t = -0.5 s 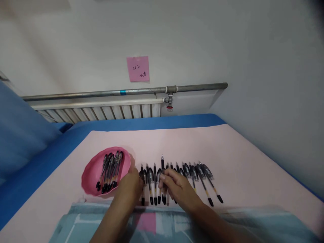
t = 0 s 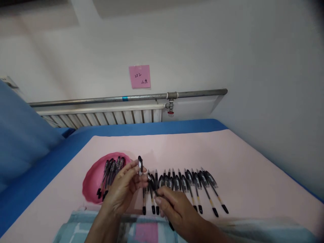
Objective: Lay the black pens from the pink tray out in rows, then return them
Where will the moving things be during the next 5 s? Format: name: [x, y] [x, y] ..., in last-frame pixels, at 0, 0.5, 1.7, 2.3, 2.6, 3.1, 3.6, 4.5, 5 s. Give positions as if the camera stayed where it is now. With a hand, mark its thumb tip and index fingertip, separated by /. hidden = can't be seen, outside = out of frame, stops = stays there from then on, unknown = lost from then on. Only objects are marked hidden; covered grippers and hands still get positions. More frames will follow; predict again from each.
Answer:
black gel pen: [159, 198] [158, 193] [161, 190] [162, 188] [137, 174] [117, 179] [101, 182] stops
clear and black pen cap: [140, 165] [143, 164] [149, 171] [153, 172] [127, 159] [116, 164] [105, 169] stops
clear and black pen cap: [146, 184] [146, 184] [146, 184] [146, 184] [146, 184] [146, 184] [146, 184] [162, 181] [162, 183]
left hand: [141, 167]/[139, 162] [144, 168]/[144, 164] [153, 169]/[155, 170] [160, 175]/[164, 179] [134, 161]/[139, 165] [108, 166]/[106, 165] [148, 188]/[144, 185] [165, 187]/[162, 191] [143, 183]/[141, 189]
right hand: [158, 198]/[159, 206] [158, 196]/[159, 205] [160, 190]/[162, 203] [162, 188]/[164, 202] [159, 186]/[158, 194] [160, 193]/[159, 198] [161, 192]/[159, 196] [164, 179]/[165, 186] [163, 180]/[164, 187]

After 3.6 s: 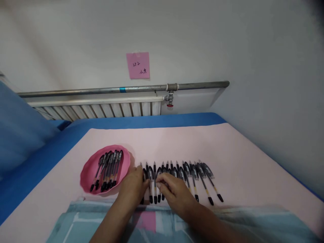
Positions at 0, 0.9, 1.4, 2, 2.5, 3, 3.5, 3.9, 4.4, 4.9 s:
black gel pen: [142, 182] [142, 182] [139, 183] [172, 182] [169, 180] [167, 176] [108, 162] [107, 171] hidden hidden
clear and black pen cap: [145, 175] [160, 173] [160, 174] [183, 157] [174, 164] [172, 165] [115, 148] [110, 157] hidden hidden
black gel pen: [149, 183] [149, 183] [149, 183] [149, 183] [149, 183] [149, 183] [149, 183] [149, 183] [149, 183] [142, 181]
left hand: [146, 179]/[143, 176] [163, 179]/[161, 182] [141, 175]/[140, 181] [164, 184]/[163, 191] [165, 180]/[166, 185] [165, 177]/[166, 183] [110, 157]/[112, 161] [111, 159]/[111, 160] [151, 184]/[148, 181] [142, 179]/[141, 185]
right hand: [159, 183]/[157, 187] [163, 170]/[163, 178] [161, 172]/[163, 179] [184, 154]/[181, 157] [173, 161]/[172, 168] [169, 163]/[170, 171] [164, 168]/[163, 173] [166, 170]/[163, 172] [166, 171]/[163, 171] [165, 173]/[162, 173]

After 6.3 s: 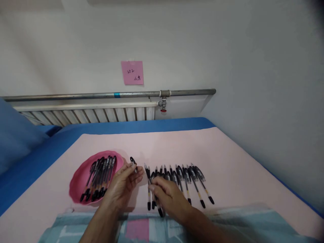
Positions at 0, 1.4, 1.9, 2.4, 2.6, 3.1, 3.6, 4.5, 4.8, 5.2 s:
black gel pen: [153, 190] [152, 189] [95, 173] hidden hidden hidden hidden hidden hidden hidden
clear and black pen cap: [134, 163] [145, 167] [93, 156] hidden hidden hidden hidden hidden hidden hidden
black gel pen: [149, 189] [149, 189] [149, 189] [149, 189] [149, 186] [145, 176] [167, 171] [153, 193] [151, 193] [153, 191]
clear and black pen cap: [152, 178] [152, 178] [152, 178] [152, 178] [152, 178] [152, 178] [154, 175] [138, 165] [136, 165] [143, 167]
left hand: [137, 166]/[137, 167] [151, 170]/[148, 176] [96, 158]/[95, 161] [142, 178]/[140, 177] [149, 191]/[148, 187] [146, 182]/[145, 184] [154, 176]/[157, 174] [140, 168]/[139, 167] [137, 165]/[136, 166] [146, 169]/[144, 169]
right hand: [151, 183]/[154, 191] [149, 183]/[152, 192] [154, 177]/[153, 184] [160, 171]/[160, 176] [160, 170]/[160, 176] [158, 173]/[156, 180] [164, 165]/[165, 176] [149, 188]/[155, 199] [148, 192]/[154, 202] [150, 187]/[153, 198]

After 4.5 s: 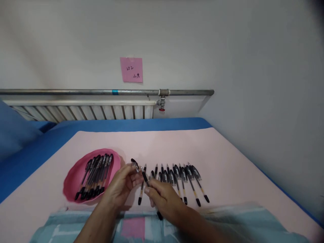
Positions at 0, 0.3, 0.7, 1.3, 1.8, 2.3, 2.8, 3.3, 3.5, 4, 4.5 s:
black gel pen: [150, 192] [148, 192] [150, 190] [152, 190] [95, 167] hidden hidden hidden hidden hidden hidden
clear and black pen cap: [135, 165] [133, 164] [141, 166] [146, 167] [90, 152] hidden hidden hidden hidden hidden hidden
black gel pen: [142, 185] [142, 185] [142, 185] [142, 185] [142, 185] [142, 185] [143, 183] [162, 171] [164, 171] [158, 180] [150, 193]
clear and black pen cap: hidden hidden hidden hidden [151, 178] [151, 178] [151, 178] [152, 177] [152, 176] [144, 174] [135, 165]
left hand: [138, 167]/[137, 166] [134, 164]/[134, 165] [143, 168]/[141, 168] [150, 171]/[148, 174] [95, 154]/[95, 156] [120, 165]/[119, 164] [146, 178]/[146, 178] [154, 174]/[154, 172] [151, 175]/[153, 171] [145, 176]/[142, 175] [134, 162]/[137, 160]
right hand: [146, 188]/[151, 199] [145, 191]/[151, 201] [147, 187]/[150, 198] [148, 182]/[150, 193] [150, 174]/[149, 184] [161, 168]/[160, 176] [160, 168]/[159, 173] [160, 167]/[161, 176] [162, 165]/[164, 174] [154, 174]/[158, 183] [146, 189]/[150, 199]

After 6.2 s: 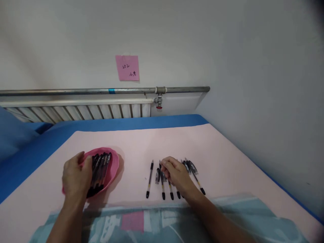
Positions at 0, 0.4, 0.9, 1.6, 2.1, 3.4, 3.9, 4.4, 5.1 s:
black gel pen: [106, 184] [79, 183] [79, 183] [79, 183] hidden hidden hidden hidden hidden
black gel pen: [150, 179] [151, 177] [156, 168] [167, 160] [150, 183] [150, 182] [103, 170] hidden hidden
clear and black pen cap: [157, 176] [157, 176] [156, 174] [154, 172] [137, 159] [144, 163] [102, 151] hidden hidden
black gel pen: [162, 180] [162, 180] [162, 180] [162, 180] [162, 180] [162, 180] [162, 180] [162, 180] [153, 171]
left hand: [91, 156]/[88, 154] [151, 178]/[150, 179] [153, 175]/[152, 177] [152, 176]/[155, 175] [138, 160]/[139, 161] [147, 166]/[148, 169] [114, 155]/[113, 158] unknown
right hand: [162, 161]/[163, 168] [162, 161]/[162, 167] [156, 168]/[157, 174] [165, 157]/[168, 166] [149, 180]/[154, 188] [149, 179]/[149, 187] [164, 160]/[161, 165] [166, 162]/[165, 168] [161, 165]/[162, 171]

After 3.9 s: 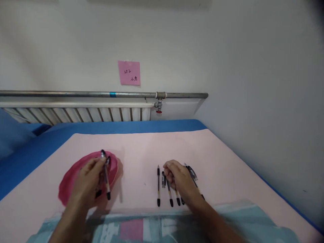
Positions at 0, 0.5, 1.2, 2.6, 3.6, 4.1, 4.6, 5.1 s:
black gel pen: [158, 186] [158, 186] [154, 177] [147, 189] [151, 187] [151, 188] [141, 187] [99, 176]
clear and black pen cap: [164, 180] [164, 180] [164, 180] [136, 163] [144, 165] [146, 166] [140, 163] [100, 160]
right hand: [165, 165]/[161, 171] [167, 167]/[166, 174] [162, 170]/[162, 177] [147, 189]/[152, 199] [149, 185]/[150, 195] [149, 184]/[150, 193] [146, 177]/[145, 188] [176, 159]/[175, 166]

